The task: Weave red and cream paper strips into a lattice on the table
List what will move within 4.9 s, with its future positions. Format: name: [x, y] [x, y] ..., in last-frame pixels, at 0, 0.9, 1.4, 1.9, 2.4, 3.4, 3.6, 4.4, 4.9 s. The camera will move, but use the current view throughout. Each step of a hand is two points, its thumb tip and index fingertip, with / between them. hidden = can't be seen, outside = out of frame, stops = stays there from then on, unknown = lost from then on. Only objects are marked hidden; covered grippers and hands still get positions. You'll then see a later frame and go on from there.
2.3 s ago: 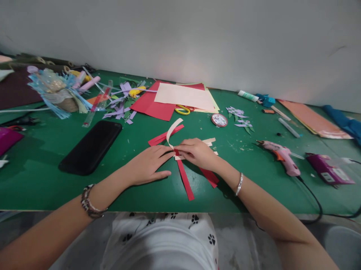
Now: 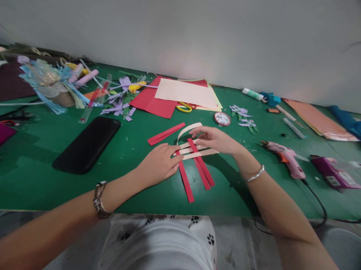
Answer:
curled cream paper strip: [185, 130] [185, 137] [186, 137] [186, 138] [186, 135] [187, 140] [187, 140] [189, 137] [187, 134]
folded cream paper strip: [196, 154] [196, 154] [196, 154] [189, 156] [191, 155] [194, 155] [193, 156] stops
left hand: [177, 163]/[179, 159] [177, 162]/[180, 158] [177, 162]/[180, 158] [177, 163]/[182, 157] [175, 161]/[181, 157] [174, 154]/[174, 147] [173, 150]/[175, 143] [181, 146]/[178, 146] [180, 140]/[175, 144]
right hand: [196, 142]/[189, 137] [195, 144]/[200, 148] [193, 141]/[199, 145] [194, 157]/[191, 162] [195, 151]/[196, 157] [200, 144]/[197, 145] [198, 144]/[195, 147] [197, 147]/[188, 150] [200, 144]/[192, 147]

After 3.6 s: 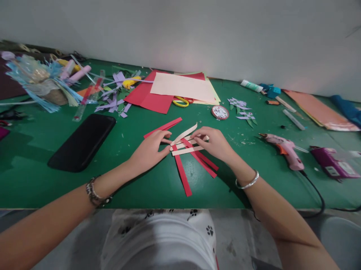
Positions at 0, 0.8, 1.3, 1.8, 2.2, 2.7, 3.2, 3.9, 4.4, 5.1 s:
folded red paper strip: [200, 157] [200, 159] [200, 158] [200, 157] [203, 163] [196, 162] [194, 161] [201, 153] [193, 154] [199, 129]
curled cream paper strip: [184, 134] [186, 132] [183, 129] [169, 121] [175, 122] [179, 123] [181, 127] [184, 128] [183, 129] [188, 125]
left hand: [169, 145]/[172, 138] [178, 141]/[175, 141] [176, 135]/[172, 139] [168, 135]/[169, 139] [169, 137]/[169, 141] [170, 137]/[169, 141] [170, 138]/[169, 142] [172, 139]/[171, 142] [176, 151]/[175, 144] [177, 150]/[179, 145]
right hand: [195, 139]/[192, 141] [194, 142]/[185, 145] [197, 139]/[189, 142] [197, 138]/[189, 142] [185, 145]/[188, 146] [185, 138]/[184, 142] [188, 136]/[188, 143] [189, 139]/[195, 145] [189, 135]/[195, 140] [198, 113]/[200, 116]

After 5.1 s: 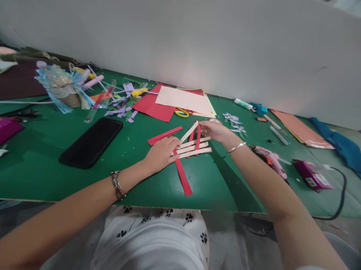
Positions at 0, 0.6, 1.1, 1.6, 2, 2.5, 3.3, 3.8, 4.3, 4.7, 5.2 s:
folded red paper strip: [197, 137] [199, 131] [217, 104] [240, 171] [203, 153] [200, 152] [198, 159] [195, 154] [192, 159] [192, 162] [191, 159]
curled cream paper strip: [188, 133] [189, 139] [187, 139] [187, 143] [186, 144] [187, 146] [184, 147] [185, 148] [180, 148] [183, 145] [181, 148]
folded cream paper strip: [194, 152] [194, 152] [194, 152] [194, 152] [194, 152] [194, 152] [186, 154] stops
left hand: [177, 155]/[179, 150] [177, 155]/[179, 148] [177, 154]/[180, 146] [177, 154]/[176, 151] [177, 154]/[175, 152] [178, 155]/[177, 152] [177, 154]/[175, 154] [176, 155]/[175, 154] [180, 152]/[188, 137] [189, 151]/[189, 148] [183, 144]/[186, 146]
right hand: [197, 124]/[198, 126] [196, 125]/[197, 128] [221, 95]/[221, 99] [227, 135]/[229, 143] [201, 145]/[199, 141] [195, 143]/[193, 143] [188, 149]/[189, 155] [193, 150]/[192, 153] [187, 151]/[186, 155] [186, 153]/[187, 157] [188, 150]/[187, 153]

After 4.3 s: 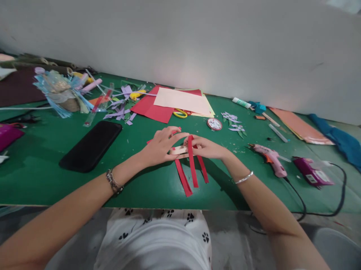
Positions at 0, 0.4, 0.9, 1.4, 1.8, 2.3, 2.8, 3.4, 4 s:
folded red paper strip: [192, 159] [191, 163] [191, 160] [190, 142] [189, 141] [187, 158] [182, 164] [184, 162] [185, 165]
curled cream paper strip: [179, 149] [183, 146] [181, 149] [185, 145] [188, 144] [186, 142] [185, 139] [188, 136] [187, 144]
folded cream paper strip: [183, 156] [184, 156] [184, 155] [191, 153] stops
left hand: [179, 153]/[187, 138] [189, 151]/[188, 148] [183, 145]/[185, 147] [178, 140]/[174, 144] [183, 146]/[181, 145] [181, 148]/[179, 147] [183, 148]/[176, 149] [178, 150]/[176, 146] [181, 150]/[180, 146]
right hand: [186, 152]/[185, 155] [186, 154]/[187, 157] [187, 151]/[186, 154] [192, 145]/[193, 149] [194, 143]/[196, 147] [194, 142]/[194, 146] [193, 139]/[195, 145] [192, 141]/[194, 137] [195, 141]/[192, 138]

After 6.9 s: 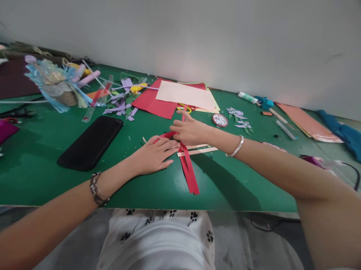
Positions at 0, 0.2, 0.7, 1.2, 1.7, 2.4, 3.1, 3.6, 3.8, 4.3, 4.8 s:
folded cream paper strip: [197, 151] [197, 151] [197, 151] [197, 151] [197, 151] [194, 152] [196, 153] [195, 154] [195, 154] [188, 156] [195, 158]
left hand: [172, 160]/[179, 149] [172, 159]/[179, 150] [171, 159]/[179, 150] [177, 159]/[183, 148] [179, 154]/[184, 147] [181, 149]/[183, 147] [185, 157]/[183, 147] stops
right hand: [178, 136]/[178, 141] [180, 133]/[175, 135] [182, 149]/[178, 143] [182, 148]/[184, 146] [184, 147]/[181, 141] [198, 151]/[198, 153] [202, 155]/[200, 162] [198, 151]/[196, 152] [198, 152]/[194, 150] [195, 152]/[194, 152] [195, 158]/[196, 162]

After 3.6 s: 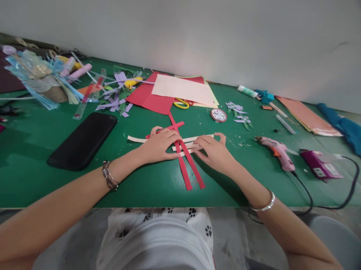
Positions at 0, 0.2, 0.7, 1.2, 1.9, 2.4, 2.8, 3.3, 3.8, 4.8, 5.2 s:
folded cream paper strip: [192, 151] [191, 151] [185, 153] [192, 155] [188, 167] [188, 162] [191, 165] [177, 163] [196, 151] stops
right hand: [196, 147]/[194, 148] [196, 148]/[192, 146] [192, 148]/[191, 148] [193, 155]/[193, 159] [195, 170]/[188, 173] [196, 168]/[190, 173] [197, 170]/[193, 175] [178, 178]/[176, 175] [205, 141]/[204, 146] [209, 137]/[205, 142] [209, 135]/[202, 138]

